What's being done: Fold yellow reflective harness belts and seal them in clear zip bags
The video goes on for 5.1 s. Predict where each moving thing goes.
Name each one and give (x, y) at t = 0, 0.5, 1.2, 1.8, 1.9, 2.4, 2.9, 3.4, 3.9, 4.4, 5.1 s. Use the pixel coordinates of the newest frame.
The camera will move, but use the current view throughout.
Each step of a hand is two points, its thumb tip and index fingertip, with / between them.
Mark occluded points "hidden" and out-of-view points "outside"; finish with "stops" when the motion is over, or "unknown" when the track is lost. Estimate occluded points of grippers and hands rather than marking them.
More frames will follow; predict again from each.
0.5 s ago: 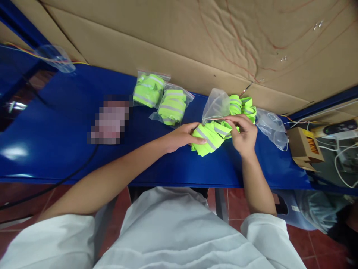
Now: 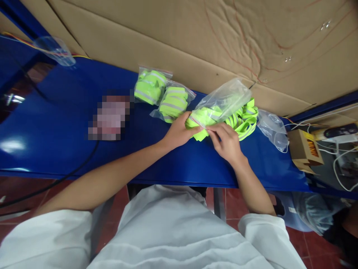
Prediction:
yellow reflective harness belt: (202, 121) (203, 118) (209, 126) (210, 129) (212, 129) (208, 122) (207, 119) (208, 118) (208, 137) (205, 147) (196, 145)
clear zip bag: (223, 103) (220, 116) (219, 124) (214, 126) (216, 126) (217, 122) (211, 112) (208, 116) (209, 136) (206, 141) (197, 141)
left hand: (203, 127)/(198, 118) (200, 125)/(196, 112) (196, 129)/(208, 112) (200, 133)/(210, 119) (201, 134)/(212, 120) (197, 130)/(203, 108) (205, 125)/(206, 121) (204, 128)/(198, 128) (212, 150)/(209, 125) (212, 126)/(210, 126) (195, 116)/(196, 120)
right hand: (209, 133)/(204, 131) (199, 138)/(199, 137) (207, 131)/(210, 129) (211, 134)/(214, 135) (212, 134)/(215, 136) (202, 132)/(201, 127) (202, 131)/(203, 119) (213, 125)/(213, 124) (218, 123)/(213, 126) (224, 129)/(222, 117) (216, 130)/(218, 129)

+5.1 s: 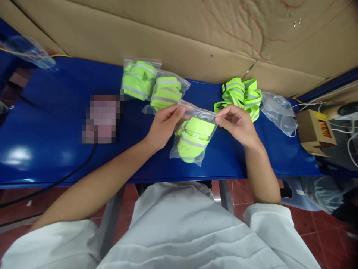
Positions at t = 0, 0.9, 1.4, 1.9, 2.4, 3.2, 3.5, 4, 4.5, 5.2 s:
yellow reflective harness belt: (194, 139) (192, 139) (191, 140) (190, 142) (188, 146) (190, 150) (190, 150) (193, 151) (192, 153) (190, 153)
clear zip bag: (194, 134) (192, 135) (191, 137) (190, 140) (188, 143) (190, 147) (190, 147) (192, 148) (192, 150) (190, 151)
left hand: (190, 107)/(191, 111) (186, 105)/(186, 108) (191, 109)/(187, 110) (193, 114)/(191, 115) (195, 119)/(193, 118) (199, 123)/(197, 122) (199, 123)/(198, 123) (196, 116)/(201, 122) (197, 124)/(193, 126) (194, 126)/(192, 127)
right hand: (215, 120)/(218, 119) (211, 121)/(214, 117) (209, 122)/(212, 121) (209, 122)/(212, 123) (203, 122)/(206, 125) (201, 125)/(204, 126) (200, 125)/(202, 127) (204, 130)/(204, 125) (199, 129)/(201, 129) (200, 131)/(203, 129)

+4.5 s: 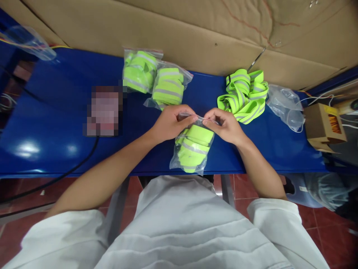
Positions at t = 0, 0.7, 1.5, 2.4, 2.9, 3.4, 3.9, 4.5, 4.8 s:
yellow reflective harness belt: (194, 147) (191, 149) (199, 140) (199, 148) (198, 147) (208, 134) (194, 140) (195, 90) (198, 80)
clear zip bag: (194, 144) (189, 148) (197, 139) (203, 151) (199, 147) (208, 130) (190, 139) (194, 86) (198, 73)
left hand: (200, 117)/(195, 120) (196, 120)/(194, 121) (191, 109)/(194, 110) (192, 106)/(177, 105) (193, 110)/(190, 98) (192, 101)/(195, 107) (188, 96)/(187, 109) (200, 126)/(205, 119) (198, 122)/(199, 107)
right hand: (201, 123)/(204, 123) (202, 124)/(205, 123) (214, 112)/(214, 112) (214, 119)/(216, 117) (214, 112)/(218, 102) (224, 102)/(228, 94) (210, 115)/(211, 104) (208, 84)/(210, 82) (236, 100)/(236, 94)

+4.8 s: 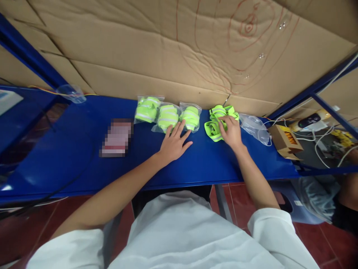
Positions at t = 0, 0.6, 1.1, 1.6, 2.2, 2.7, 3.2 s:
yellow reflective harness belt: (218, 128) (206, 130) (193, 127) (199, 132) (195, 130) (195, 133) (197, 139)
left hand: (191, 142)/(191, 131) (201, 150)/(200, 139) (190, 129)/(186, 138) (198, 146)/(195, 137) (191, 132)/(190, 128) (189, 134)/(185, 134) (192, 139)/(191, 128)
right hand: (216, 124)/(216, 120) (210, 128)/(213, 123) (197, 150)/(199, 125) (206, 132)/(211, 118) (214, 132)/(213, 117) (193, 149)/(190, 136) (199, 140)/(196, 134)

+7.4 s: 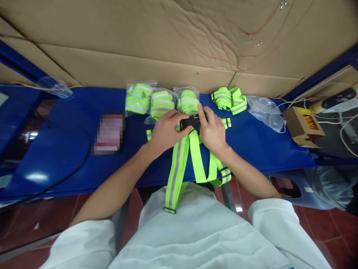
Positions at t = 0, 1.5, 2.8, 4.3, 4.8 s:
yellow reflective harness belt: (191, 149) (189, 143) (191, 148) (192, 159) (191, 156)
left hand: (189, 125)/(188, 119) (186, 118)/(188, 121) (196, 130)/(194, 124) (203, 153)/(204, 149) (201, 152)/(203, 147)
right hand: (205, 121)/(196, 103) (199, 134)/(194, 116) (192, 122)/(182, 120) (188, 146)/(184, 132) (187, 137)/(187, 125)

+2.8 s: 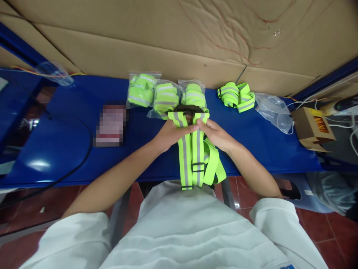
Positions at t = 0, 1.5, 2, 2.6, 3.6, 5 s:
yellow reflective harness belt: (195, 146) (195, 157) (194, 154) (201, 150) (196, 150) (201, 145)
left hand: (201, 127)/(198, 121) (207, 152)/(208, 147) (205, 150)/(208, 146) (209, 163)/(211, 158) (207, 157)/(208, 152) unknown
right hand: (198, 119)/(186, 116) (192, 144)/(188, 128) (191, 134)/(192, 121) (203, 117)/(200, 124) (204, 121)/(205, 125) (225, 100)/(213, 101)

